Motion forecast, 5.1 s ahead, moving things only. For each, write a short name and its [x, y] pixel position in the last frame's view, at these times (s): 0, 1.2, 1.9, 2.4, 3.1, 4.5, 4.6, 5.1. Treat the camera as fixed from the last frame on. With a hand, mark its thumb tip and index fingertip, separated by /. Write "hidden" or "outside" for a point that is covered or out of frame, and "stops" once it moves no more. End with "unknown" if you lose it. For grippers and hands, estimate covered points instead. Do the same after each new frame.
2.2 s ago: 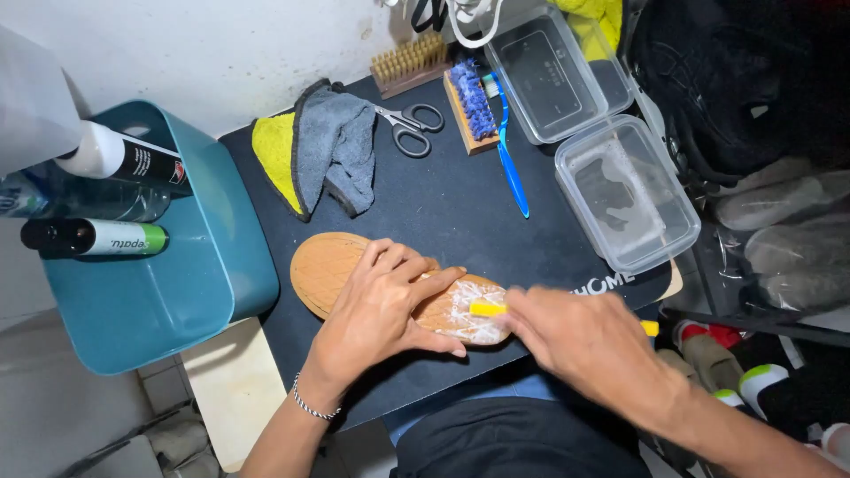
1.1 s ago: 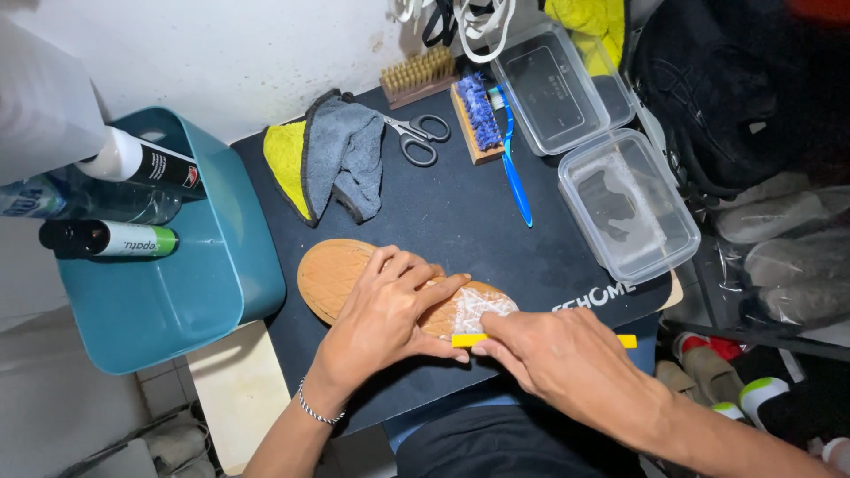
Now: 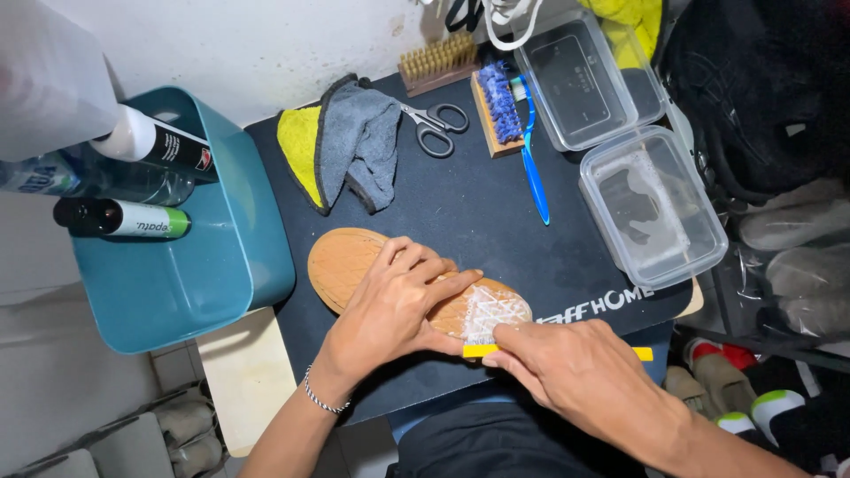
shoe with tan rubber sole: [420, 289] [415, 288] [413, 286] [414, 278] [416, 278] [418, 292] [416, 297] [398, 332]
yellow toothbrush: [558, 352] [560, 337] [571, 304] [591, 313] [558, 363] [591, 329] [593, 333] [566, 305]
left hand: [480, 354]/[479, 272] [481, 362]/[474, 270] [481, 353]/[473, 267] [484, 339]/[471, 254] [489, 335]/[471, 249] [501, 318]/[461, 245] [501, 316]/[455, 243] [468, 332]/[406, 266]
right hand: [490, 361]/[528, 361] [492, 336]/[521, 333] [512, 293]/[547, 300] [561, 302]/[579, 307] [524, 350]/[542, 361] [577, 304]/[569, 318] [577, 306]/[565, 310] [562, 295]/[548, 276]

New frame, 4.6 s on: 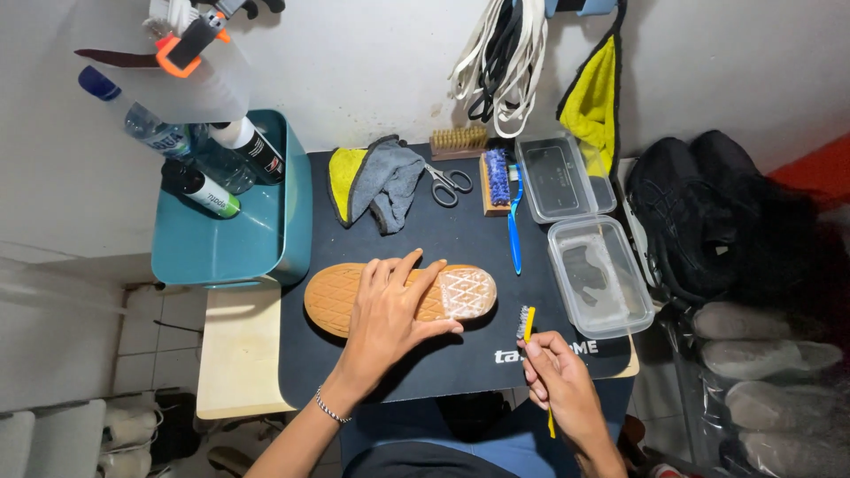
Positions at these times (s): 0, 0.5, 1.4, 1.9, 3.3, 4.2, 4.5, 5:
shoe with tan rubber sole: [400, 297] [377, 326] [379, 328] [379, 328] [380, 324] [377, 327] [379, 329] [386, 341]
yellow toothbrush: [539, 372] [517, 335] [512, 302] [515, 305] hidden [510, 287] stops
grey and yellow microfiber cloth: [376, 182] [376, 182] [376, 182] [376, 182] [381, 181] [424, 200] [455, 179] [446, 219]
left hand: [464, 328]/[440, 262] [435, 341]/[397, 274] [438, 334]/[398, 271] [439, 332]/[398, 272] [436, 341]/[391, 272] [436, 338]/[391, 284] [433, 345]/[400, 277] [433, 374]/[411, 300]
right hand: [529, 345]/[519, 350] [516, 325]/[508, 311] [511, 308]/[503, 294] [507, 305]/[501, 293] [378, 219]/[386, 210] [455, 157]/[455, 165] [469, 155]/[472, 112] [439, 276]/[433, 261]

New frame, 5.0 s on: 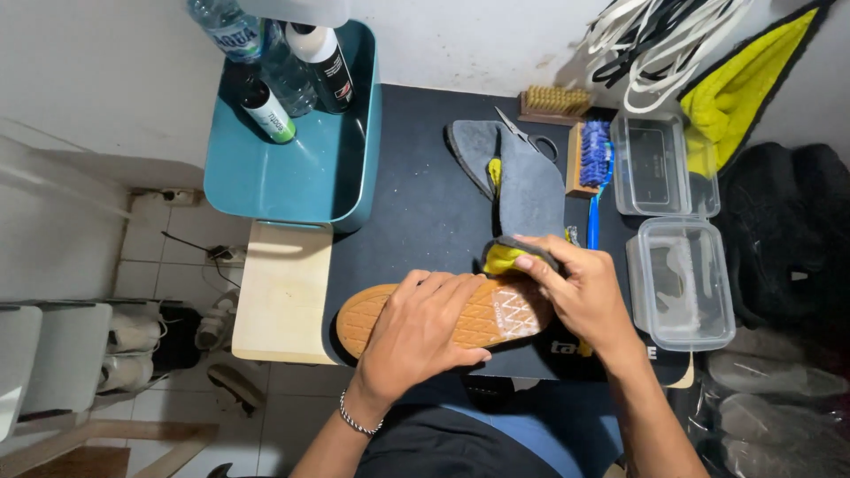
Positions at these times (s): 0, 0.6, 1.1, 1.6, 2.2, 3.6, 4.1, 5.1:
grey and yellow microfiber cloth: [523, 193] [528, 219] [526, 211] [528, 211] [525, 206] stops
left hand: [490, 359]/[482, 280] [489, 356]/[480, 274] [497, 354]/[481, 274] [494, 346]/[478, 267] [497, 344]/[479, 265] [496, 344]/[478, 266] [496, 332]/[473, 256] [497, 334]/[474, 256]
right hand: [520, 260]/[512, 241] [591, 301]/[575, 279] [538, 313]/[515, 294] [567, 295]/[567, 281] [521, 299]/[522, 282] [567, 282]/[559, 281] [536, 282]/[529, 268] [537, 280]/[530, 271]

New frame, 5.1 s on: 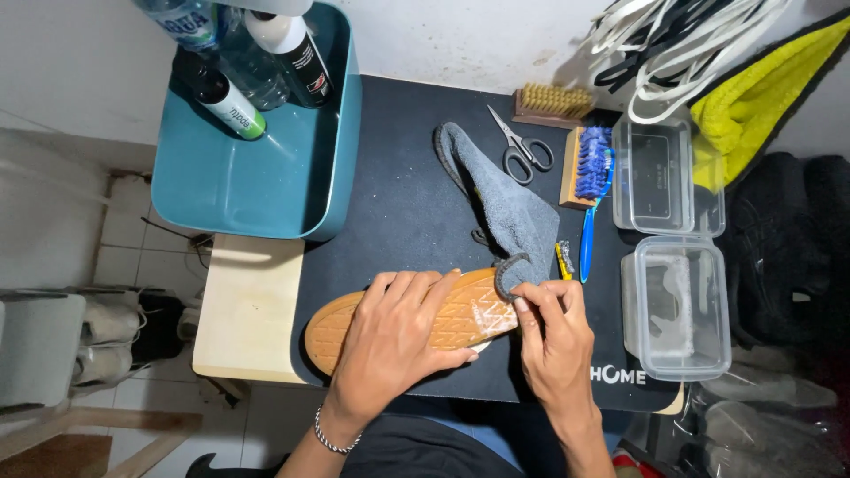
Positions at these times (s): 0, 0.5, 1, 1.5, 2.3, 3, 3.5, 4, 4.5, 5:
right hand: [522, 300]/[516, 290] [514, 310]/[507, 300] [544, 298]/[537, 290] [522, 319]/[518, 304] [550, 314]/[535, 298] [526, 321]/[512, 309] [545, 305]/[532, 292] [532, 326]/[523, 318] [548, 319]/[536, 313] [499, 334]/[494, 326]

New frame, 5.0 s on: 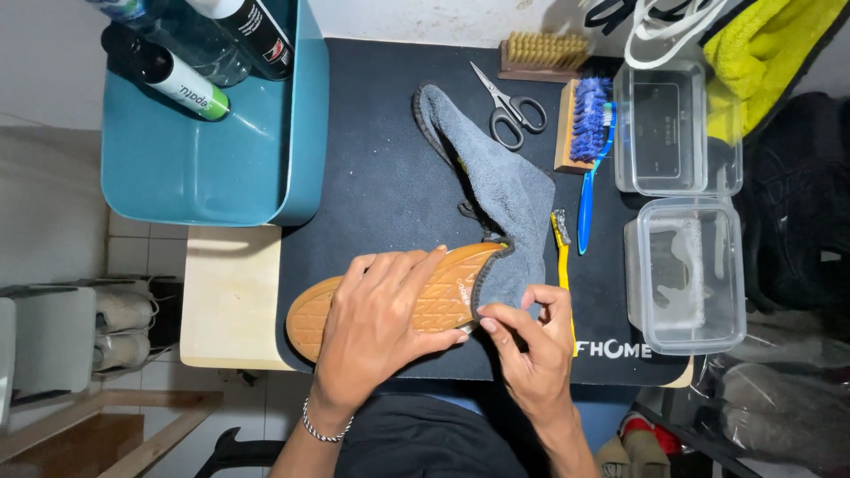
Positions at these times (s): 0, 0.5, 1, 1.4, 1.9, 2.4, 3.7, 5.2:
right hand: [489, 316]/[484, 307] [528, 294]/[530, 289] [509, 295]/[505, 290] [486, 316]/[484, 310] [498, 311]/[503, 293] [483, 304]/[483, 295] [493, 292]/[488, 283] [483, 299]/[497, 277]

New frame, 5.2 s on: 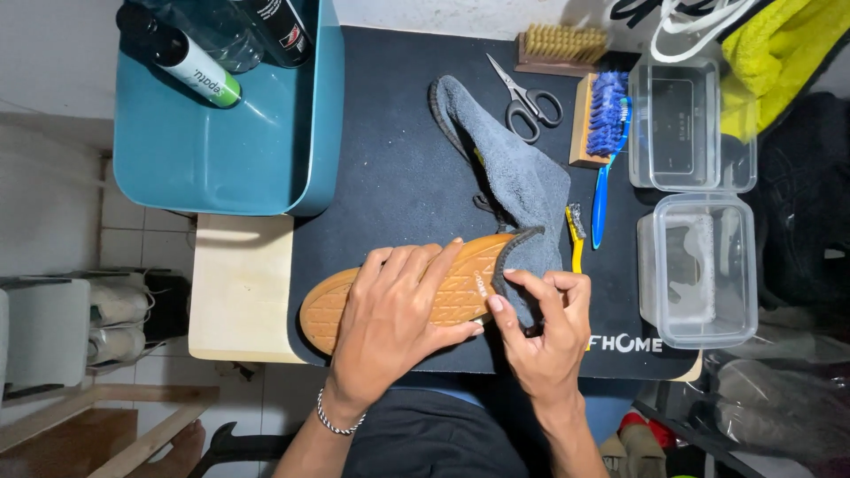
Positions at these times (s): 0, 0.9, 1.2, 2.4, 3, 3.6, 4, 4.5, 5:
shoe with tan rubber sole: [420, 295] [418, 293] [417, 295] [415, 296] [414, 303] [421, 314] [424, 308] [407, 307] [413, 302]
grey and yellow microfiber cloth: [525, 183] [521, 180] [516, 177] [506, 181] [502, 185] [510, 184] stops
left hand: [486, 326]/[458, 241] [482, 322]/[455, 236] [485, 323]/[454, 237] [479, 330]/[453, 244] [470, 344]/[452, 257] [477, 354]/[456, 276] [482, 349]/[457, 270] [451, 333]/[448, 310] [382, 312]/[362, 264]
right hand: [497, 295]/[512, 272] [486, 279]/[484, 273] [510, 243]/[510, 242] [507, 247]/[504, 247] [544, 268]/[543, 264] [537, 291]/[542, 275] [529, 289]/[528, 283] [542, 285]/[559, 254] [528, 273]/[542, 250]

